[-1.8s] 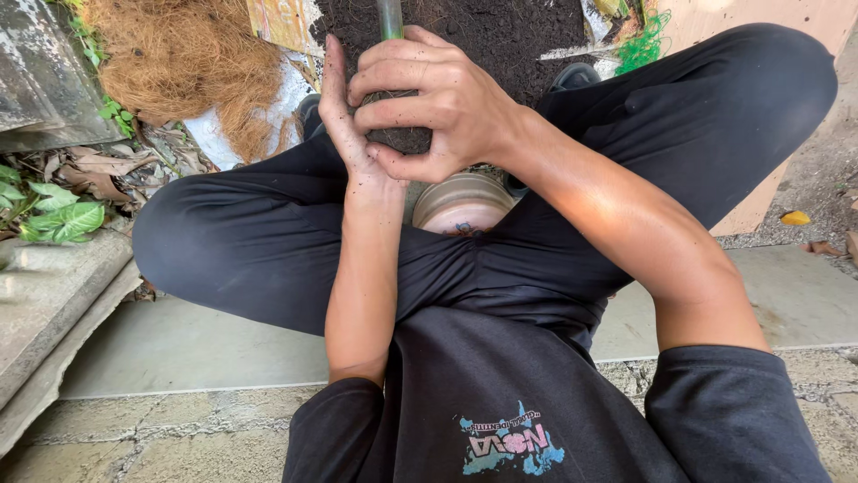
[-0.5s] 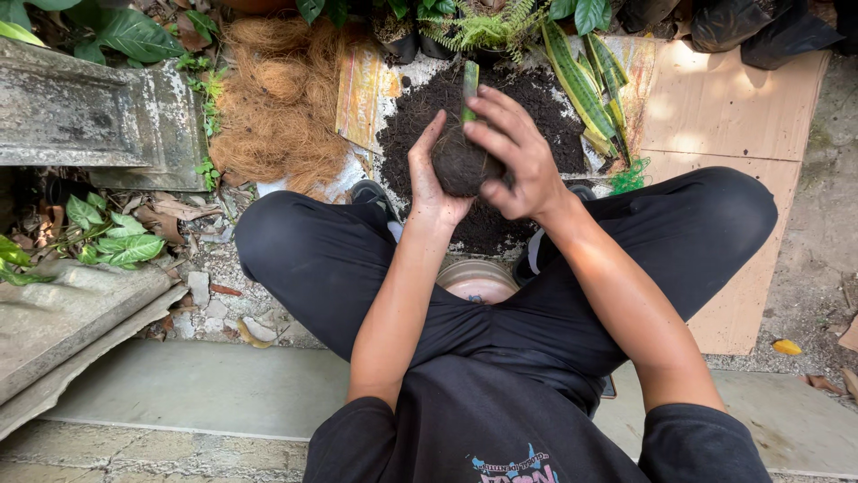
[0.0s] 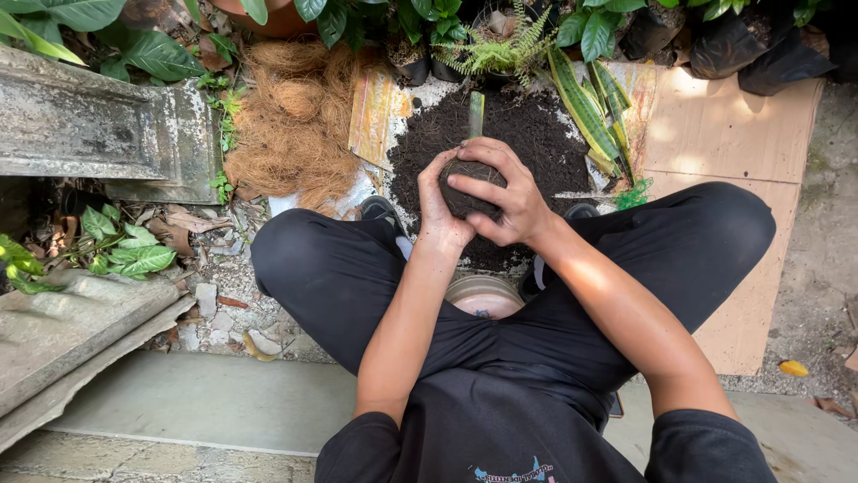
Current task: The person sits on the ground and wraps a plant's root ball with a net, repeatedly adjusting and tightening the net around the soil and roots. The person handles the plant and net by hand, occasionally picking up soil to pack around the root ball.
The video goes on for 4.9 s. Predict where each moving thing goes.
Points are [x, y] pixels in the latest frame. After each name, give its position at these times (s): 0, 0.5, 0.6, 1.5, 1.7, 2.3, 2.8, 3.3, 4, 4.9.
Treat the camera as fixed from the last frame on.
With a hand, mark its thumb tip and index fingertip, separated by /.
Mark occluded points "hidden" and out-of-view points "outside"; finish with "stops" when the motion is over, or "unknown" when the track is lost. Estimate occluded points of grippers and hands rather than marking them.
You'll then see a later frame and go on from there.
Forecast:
left hand: [447, 152]/[466, 149] [454, 154]/[474, 153] [452, 153]/[472, 153] [447, 155]/[464, 154] [452, 153]/[470, 153] [436, 146]/[478, 151] [427, 141]/[484, 148] [434, 140]/[483, 152] [452, 142]/[483, 161] [452, 144]/[476, 160]
right hand: [467, 213]/[455, 183] [469, 211]/[462, 180] [467, 208]/[459, 181] [473, 197]/[460, 175] [482, 185]/[468, 167] [466, 202]/[470, 170] [481, 192]/[480, 167] [457, 204]/[455, 185] [460, 208]/[457, 183] [452, 217]/[450, 194]

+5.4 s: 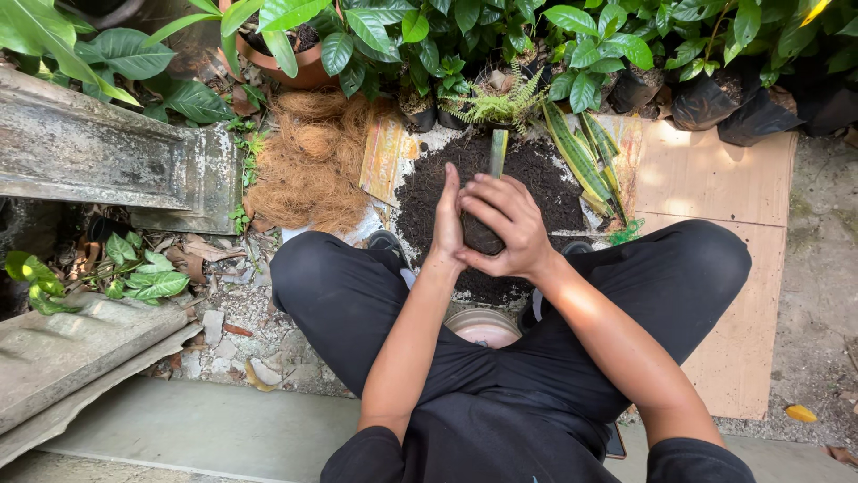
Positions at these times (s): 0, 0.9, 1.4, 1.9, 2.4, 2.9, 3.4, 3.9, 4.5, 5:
soil root ball with green plant cutting: [487, 225] [515, 214] [503, 224] [507, 227] [506, 232] [502, 224] [497, 217] [496, 219] [493, 218] [499, 220]
left hand: [444, 168]/[490, 185] [489, 185]/[515, 177] [506, 217]/[500, 192] [511, 218]/[507, 194] [517, 224]/[512, 200] [509, 208]/[509, 195] [486, 193]/[496, 190] [471, 183]/[493, 193] [499, 192]/[501, 188] [480, 178]/[503, 183]
right hand: [461, 248]/[472, 208] [539, 191]/[521, 181] [516, 209]/[506, 194] [522, 207]/[513, 197] [523, 206]/[516, 202] [532, 192]/[514, 183] [501, 216]/[505, 181] [487, 219]/[496, 183] [513, 206]/[517, 161] [515, 213]/[506, 188]

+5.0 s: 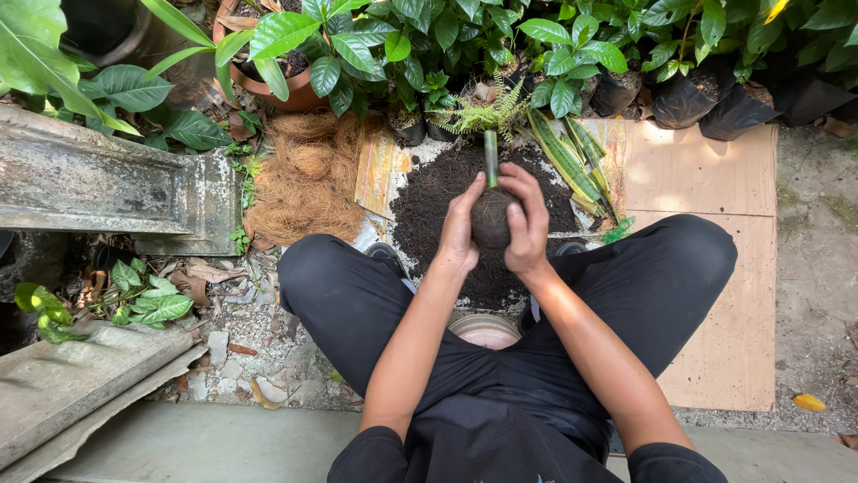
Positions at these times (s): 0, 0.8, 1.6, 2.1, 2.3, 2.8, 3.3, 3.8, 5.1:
left hand: [473, 177]/[495, 181] [461, 174]/[495, 183] [458, 179]/[486, 184] [455, 175]/[487, 185] [462, 178]/[496, 188] [449, 179]/[489, 191] [466, 184]/[491, 195] [452, 180]/[492, 192] [445, 178]/[489, 179]
right hand: [507, 207]/[498, 184] [490, 224]/[486, 199] [471, 229]/[472, 203] [484, 216]/[483, 199] [473, 239]/[476, 212] [486, 220]/[483, 202] [469, 233]/[471, 221] [469, 240]/[475, 207] [474, 234]/[475, 206]

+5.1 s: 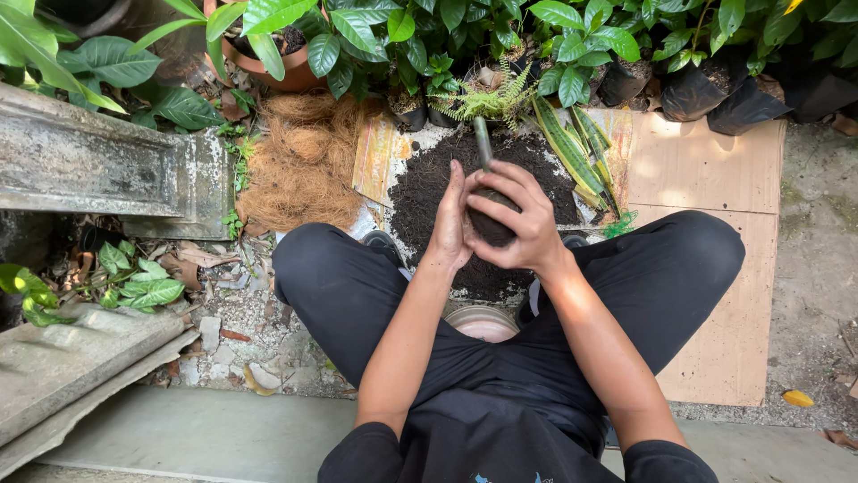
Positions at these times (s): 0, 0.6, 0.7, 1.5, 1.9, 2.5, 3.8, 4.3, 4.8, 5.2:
soil root ball with green plant cutting: [492, 215] [494, 222] [493, 225] [495, 225] [493, 214] [494, 209] [474, 199] [454, 205] [445, 210] [450, 211]
left hand: [450, 167]/[495, 170] [467, 176]/[497, 187] [474, 178]/[499, 189] [459, 174]/[496, 189] [452, 164]/[502, 177] [451, 166]/[500, 177] [449, 170]/[473, 167] [424, 183]/[446, 176] [418, 190]/[439, 182] [421, 189]/[442, 179]
right hand: [479, 227]/[481, 198] [472, 231]/[475, 209] [475, 235]/[476, 218] [479, 232]/[477, 219] [483, 230]/[481, 199] [492, 209]/[489, 192] [506, 149]/[486, 130] [477, 235]/[498, 205] [463, 247]/[465, 219] [478, 191]/[468, 200]

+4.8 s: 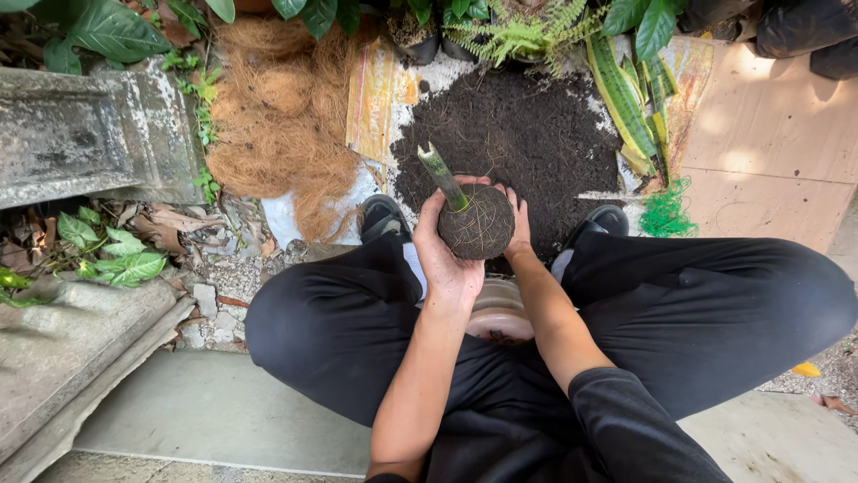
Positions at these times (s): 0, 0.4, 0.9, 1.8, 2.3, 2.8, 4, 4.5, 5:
soil root ball with green plant cutting: [475, 220] [479, 217] [492, 195] [526, 186] [523, 222] [523, 227] [522, 220] [515, 235] [512, 223]
left hand: [439, 192]/[468, 182] [442, 187]/[471, 174] [459, 172]/[476, 159] [506, 166]/[511, 151] [530, 204]/[533, 178] [527, 210]/[519, 179] [512, 190]/[521, 171] [484, 187]/[509, 190] [485, 180]/[514, 160]
right hand: [481, 214]/[485, 179] [507, 156]/[492, 163] [560, 158]/[520, 164] [571, 169]/[542, 140] [546, 197]/[535, 170] [548, 199]/[536, 179] [541, 213]/[529, 150] [510, 232]/[520, 193] [536, 221]/[535, 173]

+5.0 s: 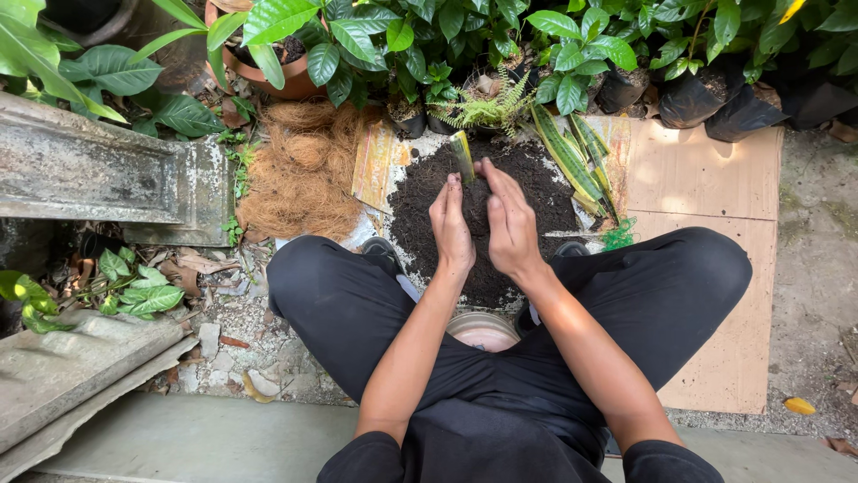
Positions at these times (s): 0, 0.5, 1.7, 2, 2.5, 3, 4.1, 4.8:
soil root ball with green plant cutting: [476, 209] [480, 210] [481, 221] [486, 223] [484, 220] [489, 227] [482, 220] [477, 215]
left hand: [454, 179]/[476, 169] [464, 183]/[478, 181] [467, 199]/[481, 184] [491, 207]/[488, 185] [470, 196]/[481, 183] [477, 205]/[489, 189] [466, 189]/[480, 186] [456, 184]/[474, 186]
right hand: [490, 197]/[487, 164] [490, 194]/[481, 167] [487, 200]/[482, 183] [503, 196]/[488, 182] [501, 192]/[487, 173] [502, 192]/[494, 185] [484, 204]/[484, 181] [497, 196]/[478, 181]

